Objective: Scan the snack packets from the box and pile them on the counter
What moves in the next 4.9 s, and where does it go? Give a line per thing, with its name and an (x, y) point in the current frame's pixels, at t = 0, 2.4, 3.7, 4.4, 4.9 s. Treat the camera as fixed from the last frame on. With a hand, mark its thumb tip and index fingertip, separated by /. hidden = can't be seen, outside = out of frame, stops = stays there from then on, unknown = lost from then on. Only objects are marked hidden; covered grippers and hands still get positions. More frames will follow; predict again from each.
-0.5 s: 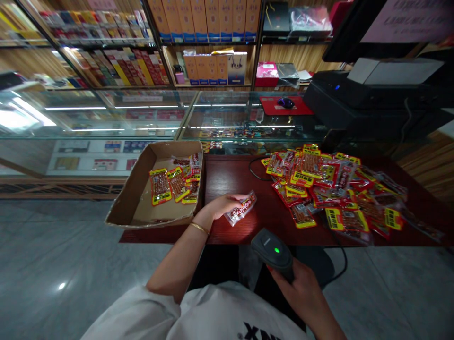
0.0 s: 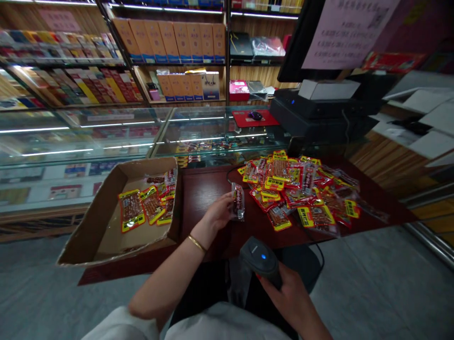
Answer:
black handheld barcode scanner: (260, 260) (261, 255) (296, 268) (294, 264) (255, 256)
yellow-edged snack packet: (131, 210) (212, 226) hidden hidden hidden
left hand: (238, 200)/(237, 195) (214, 237)/(223, 215) unknown
right hand: (262, 276)/(256, 266) (258, 273)/(256, 267) (289, 281)/(285, 273) (287, 282)/(284, 275) (248, 273)/(247, 269)

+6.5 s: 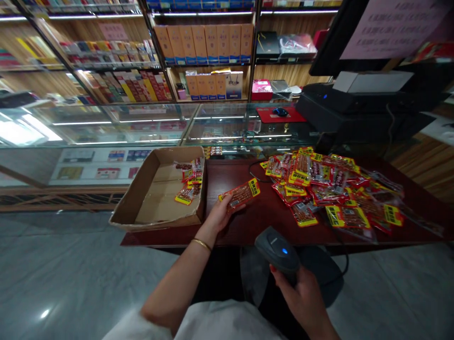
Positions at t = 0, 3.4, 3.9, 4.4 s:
left hand: (234, 194)/(238, 192) (180, 199)/(175, 201) (184, 192)/(179, 194) (192, 206)/(190, 194)

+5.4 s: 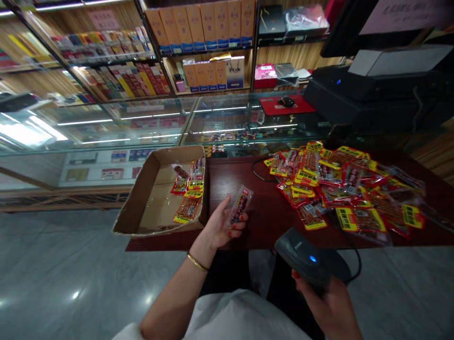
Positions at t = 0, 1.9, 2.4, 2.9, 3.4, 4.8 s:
black handheld barcode scanner: (304, 260) (313, 262) (294, 256) (290, 258) (295, 260) (314, 262)
yellow-edged snack packet: (188, 208) (188, 208) (185, 212) (184, 190) (249, 213) (323, 196)
right hand: (294, 273)/(292, 274) (308, 274)/(303, 267) (289, 271)/(287, 265) (287, 273)/(284, 267) (292, 277)/(287, 270) (311, 273)/(304, 263)

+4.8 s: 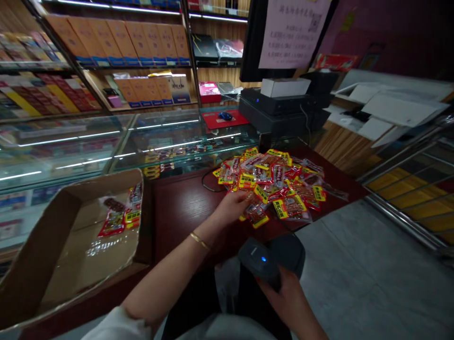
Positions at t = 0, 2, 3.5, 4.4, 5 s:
black handheld barcode scanner: (260, 262) (245, 267) (238, 257) stops
small red snack packet: (112, 223) hidden (189, 223) stops
right hand: (258, 275)/(254, 266) (242, 287)/(240, 278) (235, 273)/(237, 272) (235, 272)/(237, 269) (234, 274)/(234, 269)

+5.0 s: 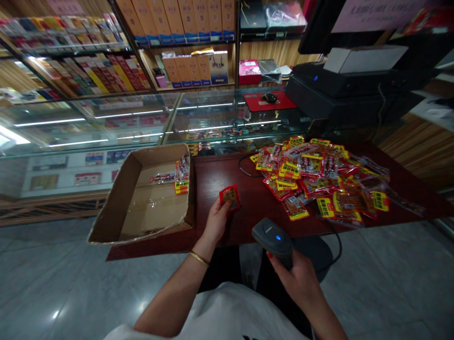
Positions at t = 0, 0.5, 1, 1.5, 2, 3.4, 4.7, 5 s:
black handheld barcode scanner: (274, 241) (271, 239) (271, 241) (271, 240) (266, 236) (266, 236) (283, 242) (275, 247)
left hand: (231, 201)/(231, 194) (231, 200)/(232, 196) (232, 200)/(232, 195) (231, 200)/(232, 195) (231, 201)/(231, 195) (233, 203)/(236, 193) (188, 164)/(187, 158) (168, 178)/(163, 175)
right hand: (271, 254)/(269, 250) (268, 252)/(265, 247) (269, 254)/(268, 248) (269, 254)/(267, 248) (264, 250)/(262, 243) (262, 250)/(262, 243) (279, 258)/(279, 257) (271, 265)/(270, 259)

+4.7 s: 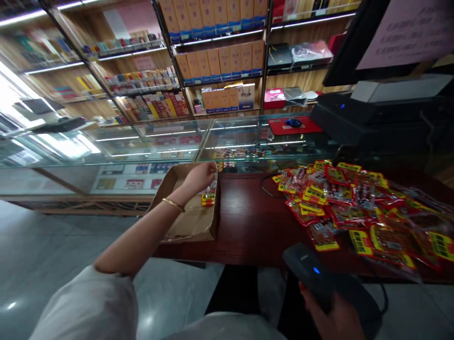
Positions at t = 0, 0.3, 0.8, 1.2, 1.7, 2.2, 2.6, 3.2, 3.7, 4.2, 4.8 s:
black handheld barcode scanner: (309, 273) (299, 276) (309, 276) (301, 274) (300, 270) (306, 277) (320, 279) (354, 294) (346, 292) (302, 273) (308, 276)
clear packet of dark snack: hidden (196, 189) (246, 232) (256, 241) (252, 240) (253, 239) (267, 231) (427, 214) hidden hidden hidden
left hand: (218, 179)/(218, 174) (200, 190)/(196, 186) (250, 231)/(258, 224) (262, 243)/(268, 219) (259, 222)/(271, 222) (260, 224)/(271, 222) (271, 227)/(272, 218) (402, 217)/(411, 218) (343, 210)/(354, 207) (213, 182)/(204, 180) (201, 186)/(203, 176)
right hand: (303, 290)/(303, 290) (294, 294)/(293, 288) (301, 291)/(299, 288) (297, 290)/(293, 280) (296, 286)/(294, 280) (303, 292)/(300, 282) (318, 292)/(313, 284) (349, 306)/(344, 294) (340, 306)/(334, 298) (296, 290)/(295, 282) (300, 291)/(300, 286)

